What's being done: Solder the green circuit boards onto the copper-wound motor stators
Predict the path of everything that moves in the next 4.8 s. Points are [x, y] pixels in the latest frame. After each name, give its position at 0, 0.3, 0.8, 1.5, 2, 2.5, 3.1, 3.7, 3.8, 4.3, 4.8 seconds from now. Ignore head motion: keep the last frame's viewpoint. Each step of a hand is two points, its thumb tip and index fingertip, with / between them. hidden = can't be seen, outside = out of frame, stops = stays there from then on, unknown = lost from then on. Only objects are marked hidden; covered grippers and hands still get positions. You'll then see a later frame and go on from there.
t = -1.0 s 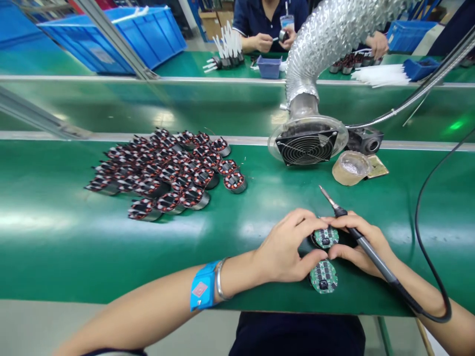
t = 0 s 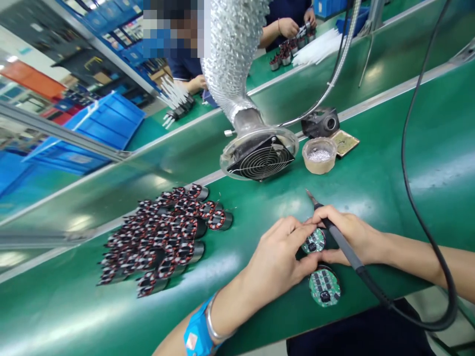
soldering iron: [339, 238] [337, 242] [339, 252] [346, 244] [352, 238] [354, 241] [360, 239] [358, 235] [358, 237] [351, 232] [356, 234]
left hand: [317, 253]/[318, 230] [318, 253]/[317, 226] [324, 267]/[313, 224] [300, 231]/[307, 248] [300, 247]/[308, 250] [297, 243]/[304, 243] [313, 258]/[306, 244] [291, 264]/[304, 250] [292, 266]/[306, 251] [305, 255]/[307, 240] [314, 265]/[308, 243]
right hand: [321, 254]/[315, 227] [317, 255]/[313, 228] [322, 251]/[309, 218] [324, 247]/[312, 220] [322, 251]/[316, 218] [321, 248]/[316, 218] [324, 255]/[319, 221] [327, 260]/[318, 223] stops

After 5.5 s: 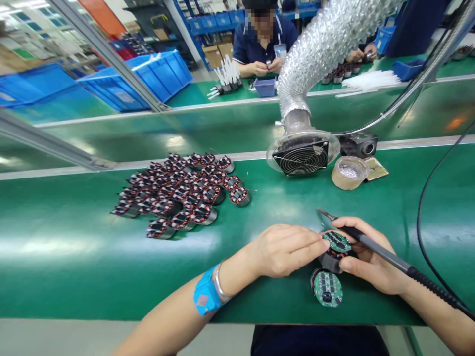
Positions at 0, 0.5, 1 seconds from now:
left hand: [313, 255]/[330, 250] [321, 250]/[327, 247] [325, 238]/[329, 222]
right hand: [338, 262]/[335, 226] [335, 264]/[337, 226] [345, 225]/[348, 214]

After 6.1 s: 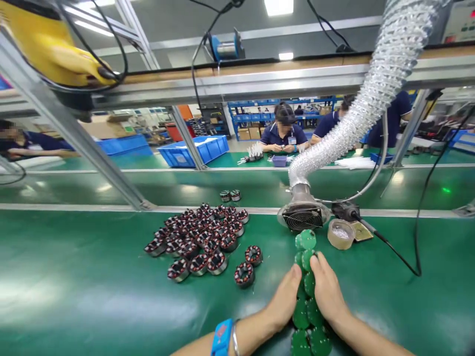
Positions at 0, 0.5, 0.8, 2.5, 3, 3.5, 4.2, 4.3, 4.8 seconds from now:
soldering iron: [367, 224] [367, 224] [367, 224] [367, 224] [367, 224] [367, 224] [367, 226] [364, 239] [343, 318]
bunch of round green circuit boards: [307, 292] [298, 304] [291, 313] hidden hidden [307, 271] [307, 265] stops
copper-wound motor stator: [244, 275] [244, 275] [244, 275] [244, 275] [244, 275] [244, 275] [244, 275] [243, 278] [288, 307]
left hand: [303, 265]/[314, 268] [317, 298]/[313, 299] [311, 276]/[302, 296] unknown
right hand: [311, 258]/[307, 266] [310, 253]/[315, 257] [305, 255]/[313, 265] unknown

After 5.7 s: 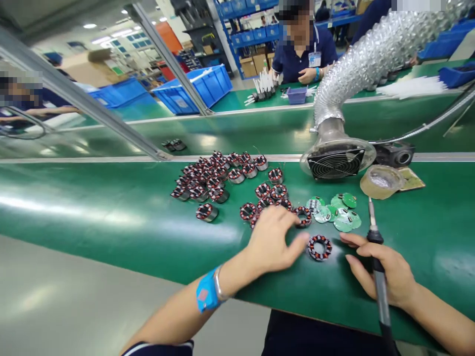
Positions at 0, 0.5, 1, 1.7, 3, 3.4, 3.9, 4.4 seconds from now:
soldering iron: [379, 267] [371, 272] [382, 265] [371, 238] [393, 281] [402, 284] [431, 290] [423, 327]
copper-wound motor stator: [319, 248] [346, 260] [355, 262] stops
round green circuit board: hidden [344, 222] [344, 222] [344, 222] [361, 262] stops
left hand: [307, 235]/[299, 221] [345, 269]/[332, 263] [336, 258]/[324, 249] [337, 248]/[339, 241] [357, 263]/[348, 263] [353, 265]/[350, 267] stops
right hand: [351, 259]/[353, 254] [347, 274]/[351, 257] [354, 274]/[360, 256] [352, 235]/[353, 228] [367, 265]/[358, 265] [375, 278]/[366, 262] [399, 283]/[385, 259] [415, 335]/[394, 306]

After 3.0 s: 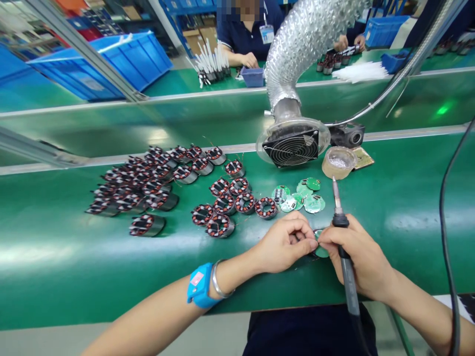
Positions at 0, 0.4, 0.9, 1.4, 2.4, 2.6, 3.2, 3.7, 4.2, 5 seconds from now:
soldering iron: [346, 257] [353, 259] [376, 264] [373, 302] [370, 300] [384, 289] [358, 268] [351, 270] [391, 300] [388, 304]
left hand: [319, 244]/[312, 245] [317, 247]/[315, 249] [316, 248]/[314, 251] [315, 247]/[314, 251] [313, 246]/[312, 250] [315, 246]/[313, 250] [317, 255]/[316, 254] [321, 253]/[315, 257] [314, 250]/[315, 256] [313, 250]/[315, 256]
right hand: [328, 244]/[319, 246] [336, 253]/[326, 241] [355, 253]/[340, 236] [367, 298]/[349, 278] [366, 292]/[351, 279] [374, 280]/[358, 253] [335, 252]/[328, 243] [336, 257]/[319, 254] [378, 290]/[358, 265] [377, 293]/[355, 277]

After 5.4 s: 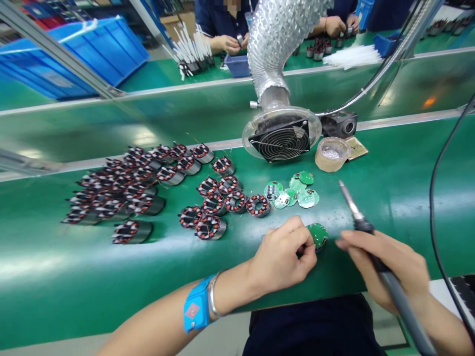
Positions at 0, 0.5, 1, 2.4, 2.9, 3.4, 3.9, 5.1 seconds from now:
soldering iron: [382, 267] [347, 250] [343, 234] [371, 272] [380, 269] [357, 251] [346, 256] [356, 263]
left hand: [308, 246]/[310, 252] [313, 259]/[316, 261] [322, 243]/[309, 244] [303, 239]/[302, 244] [303, 239]/[301, 244] [310, 253]/[306, 233] [306, 249]/[309, 232] [309, 250]/[308, 238]
right hand: [353, 252]/[342, 240] [327, 245]/[316, 235] [320, 228]/[312, 220] [357, 265]/[339, 256] [367, 266]/[351, 258] [328, 243]/[323, 248] [325, 236]/[312, 239] [321, 251]/[325, 243]

